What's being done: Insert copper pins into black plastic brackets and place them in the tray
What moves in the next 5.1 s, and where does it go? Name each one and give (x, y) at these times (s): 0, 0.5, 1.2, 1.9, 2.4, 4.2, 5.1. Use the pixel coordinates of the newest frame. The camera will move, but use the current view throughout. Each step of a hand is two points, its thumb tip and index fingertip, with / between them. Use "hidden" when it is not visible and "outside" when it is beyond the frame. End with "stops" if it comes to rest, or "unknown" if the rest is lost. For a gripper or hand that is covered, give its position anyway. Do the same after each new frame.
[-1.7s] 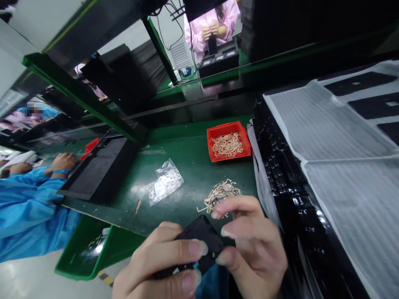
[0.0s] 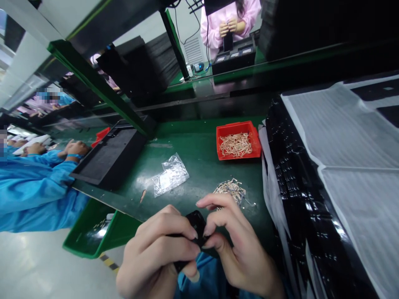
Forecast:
black plastic bracket: (192, 234) (185, 240) (184, 234) (188, 238) (199, 243) (225, 278) hidden
left hand: (213, 266)/(199, 257) (194, 271)/(186, 270) (198, 256)/(189, 260) (207, 266)/(190, 258) (192, 253)/(192, 242) unknown
right hand: (206, 234)/(205, 239) (194, 246)/(198, 249) (200, 237)/(197, 242) (210, 236)/(208, 230) (219, 233)/(206, 241) (231, 283)/(239, 289) unknown

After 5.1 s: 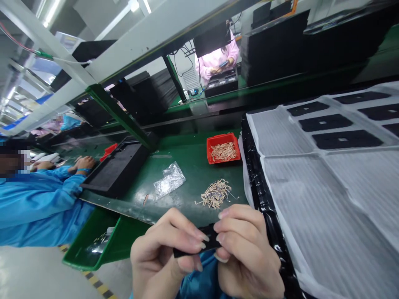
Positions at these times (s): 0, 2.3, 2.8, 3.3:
black plastic bracket: (204, 238) (183, 194) (185, 194) (193, 192)
left hand: (196, 265)/(200, 251) (182, 199)/(184, 211) (185, 191)/(184, 207) (189, 200)/(191, 203)
right hand: (230, 238)/(213, 248) (196, 196)/(194, 202) (192, 200)/(192, 206) (207, 190)/(202, 193)

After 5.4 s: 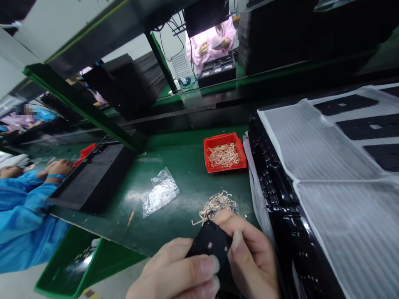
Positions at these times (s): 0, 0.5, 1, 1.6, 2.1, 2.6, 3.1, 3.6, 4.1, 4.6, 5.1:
black plastic bracket: (209, 249) (209, 260) (206, 264) (220, 261) (208, 240) (217, 261) (212, 278) (211, 274) (213, 256) (190, 248) (195, 252)
right hand: (232, 238)/(217, 251) (238, 272)/(221, 268) (238, 266)/(224, 274) (254, 257)/(235, 268) (228, 233)/(214, 245) (240, 247)/(228, 277) (240, 288)/(230, 273) (237, 266)/(228, 273) (239, 244)/(226, 257) (215, 236)/(198, 253) (218, 237)/(209, 240)

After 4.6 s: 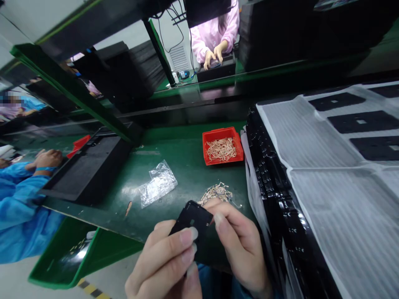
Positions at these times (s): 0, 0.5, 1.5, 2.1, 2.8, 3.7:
black plastic bracket: (191, 228) (196, 230) (211, 242) (221, 250) (220, 244) (215, 230)
left hand: (188, 251)/(190, 258) (183, 260)/(187, 246) (192, 254)/(205, 242) (213, 261)/(221, 252) (214, 254)/(223, 244) (201, 237)/(216, 236)
right hand: (215, 217)/(198, 231) (217, 217)/(209, 220) (229, 236)/(219, 235) (242, 239)/(228, 258) (243, 235)/(232, 256) (238, 224)/(228, 232)

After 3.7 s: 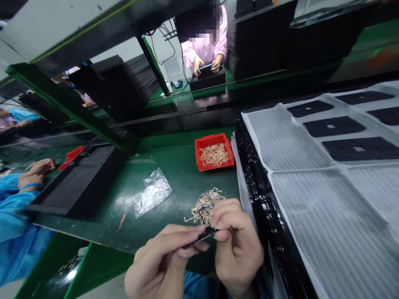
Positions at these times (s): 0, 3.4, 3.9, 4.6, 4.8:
black plastic bracket: (203, 236) (156, 225) hidden hidden hidden
black plastic bracket: (360, 149) (360, 149) (360, 149) (359, 145) (368, 120)
left hand: (191, 244)/(203, 241) (150, 195)/(157, 201) (189, 127)/(184, 124) (369, 147)/(357, 131) (369, 129)/(358, 122)
right hand: (223, 228)/(216, 237) (205, 217)/(196, 215) unknown

